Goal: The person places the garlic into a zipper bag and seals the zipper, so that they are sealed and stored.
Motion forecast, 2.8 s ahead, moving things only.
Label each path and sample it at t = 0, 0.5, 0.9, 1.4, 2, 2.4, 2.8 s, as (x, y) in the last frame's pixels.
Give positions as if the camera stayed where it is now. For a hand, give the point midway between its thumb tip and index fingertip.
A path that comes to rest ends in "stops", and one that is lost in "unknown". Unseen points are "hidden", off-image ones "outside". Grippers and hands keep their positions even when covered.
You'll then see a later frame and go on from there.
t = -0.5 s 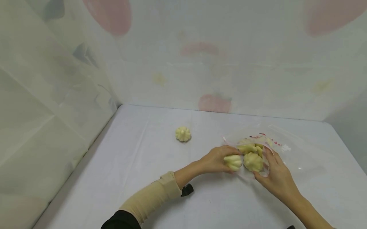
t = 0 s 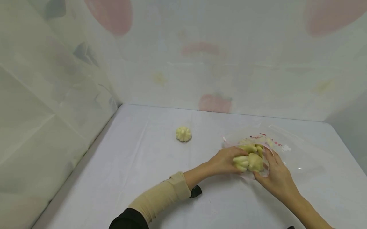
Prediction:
left hand: (241, 165) (241, 163) (242, 162) (245, 160) (245, 154) (241, 159) (235, 167)

